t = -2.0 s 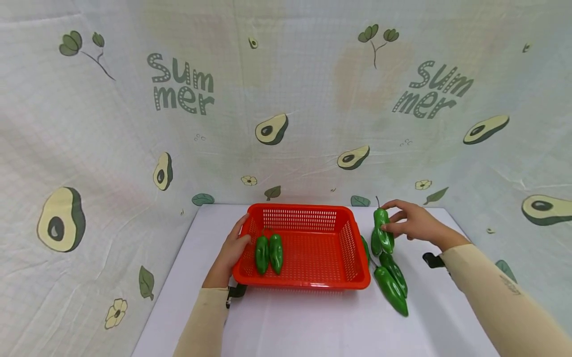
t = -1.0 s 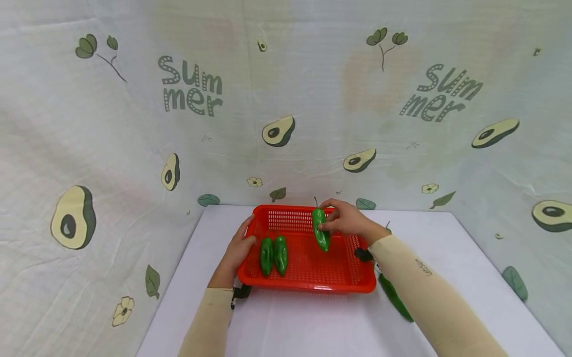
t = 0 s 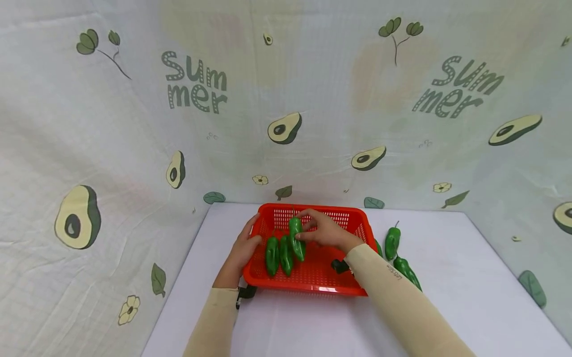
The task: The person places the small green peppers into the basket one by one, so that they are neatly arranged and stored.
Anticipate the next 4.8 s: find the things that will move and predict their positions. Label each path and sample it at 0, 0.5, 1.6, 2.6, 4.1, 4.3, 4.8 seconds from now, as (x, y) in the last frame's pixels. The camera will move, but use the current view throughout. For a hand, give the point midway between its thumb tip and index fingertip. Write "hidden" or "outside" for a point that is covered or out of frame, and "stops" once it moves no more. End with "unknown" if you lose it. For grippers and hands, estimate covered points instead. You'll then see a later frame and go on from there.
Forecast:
small green pepper: (297, 239) (296, 242) (299, 254) stops
right hand: (296, 230) (296, 234) (299, 247) (301, 248) (305, 241) (312, 235) (360, 224)

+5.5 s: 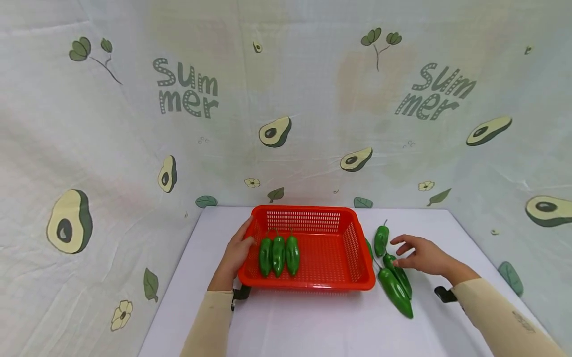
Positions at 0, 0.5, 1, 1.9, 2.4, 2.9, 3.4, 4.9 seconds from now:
small dark green pepper: (399, 275) (399, 275) (400, 274) (400, 273) (403, 272) (406, 272) (405, 271) (381, 234)
right hand: (397, 258) (403, 266) (402, 269) (400, 270) (404, 267) (407, 265) (407, 265) (378, 224)

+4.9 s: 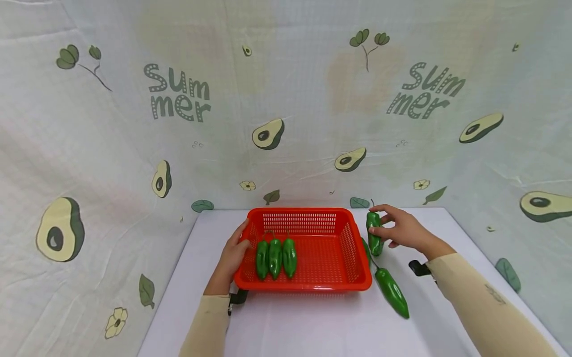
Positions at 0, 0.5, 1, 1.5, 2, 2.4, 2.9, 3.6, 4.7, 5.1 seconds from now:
small dark green pepper: (374, 233) (345, 225) (315, 228) (296, 233) (289, 238) (287, 242) (284, 248) (283, 250) stops
right hand: (373, 223) (345, 215) (313, 220) (294, 225) (287, 232) (286, 236) (286, 241) (285, 243) stops

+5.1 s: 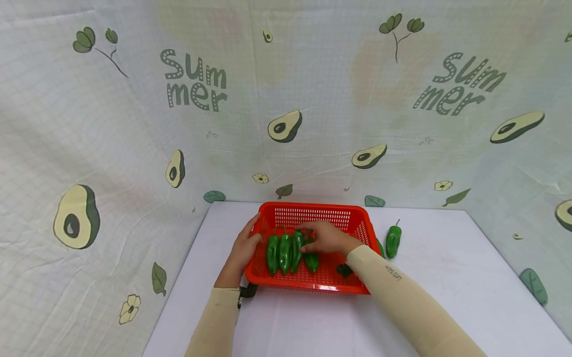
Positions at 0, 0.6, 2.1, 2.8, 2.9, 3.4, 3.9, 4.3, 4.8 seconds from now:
right hand: (299, 243) (299, 244) (302, 246) (302, 246) (302, 246) (306, 241) (333, 225) (365, 223) (387, 229)

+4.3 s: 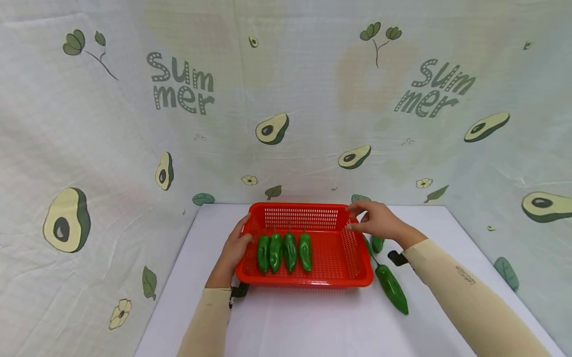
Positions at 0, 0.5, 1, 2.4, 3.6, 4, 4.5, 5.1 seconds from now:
small green pepper: (377, 242) (377, 242) (378, 238) (375, 238) (380, 243) (385, 243) (383, 240) (368, 230)
right hand: (350, 222) (372, 227) (383, 231) (379, 232) (385, 238) (389, 236) (388, 230) (370, 219)

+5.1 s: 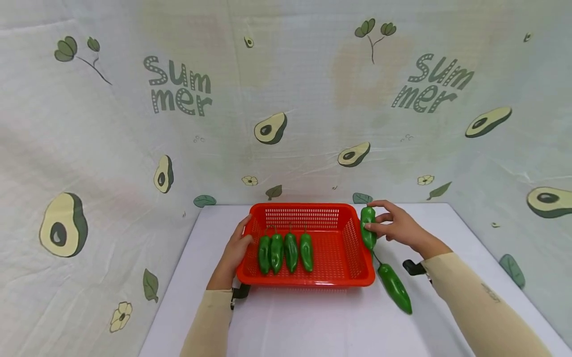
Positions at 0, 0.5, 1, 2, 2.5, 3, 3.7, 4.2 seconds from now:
small green pepper: (368, 228) (345, 223) (322, 222) (294, 239) (294, 240) (295, 241) stops
right hand: (371, 217) (346, 213) (324, 213) (293, 230) (293, 232) (294, 233) stops

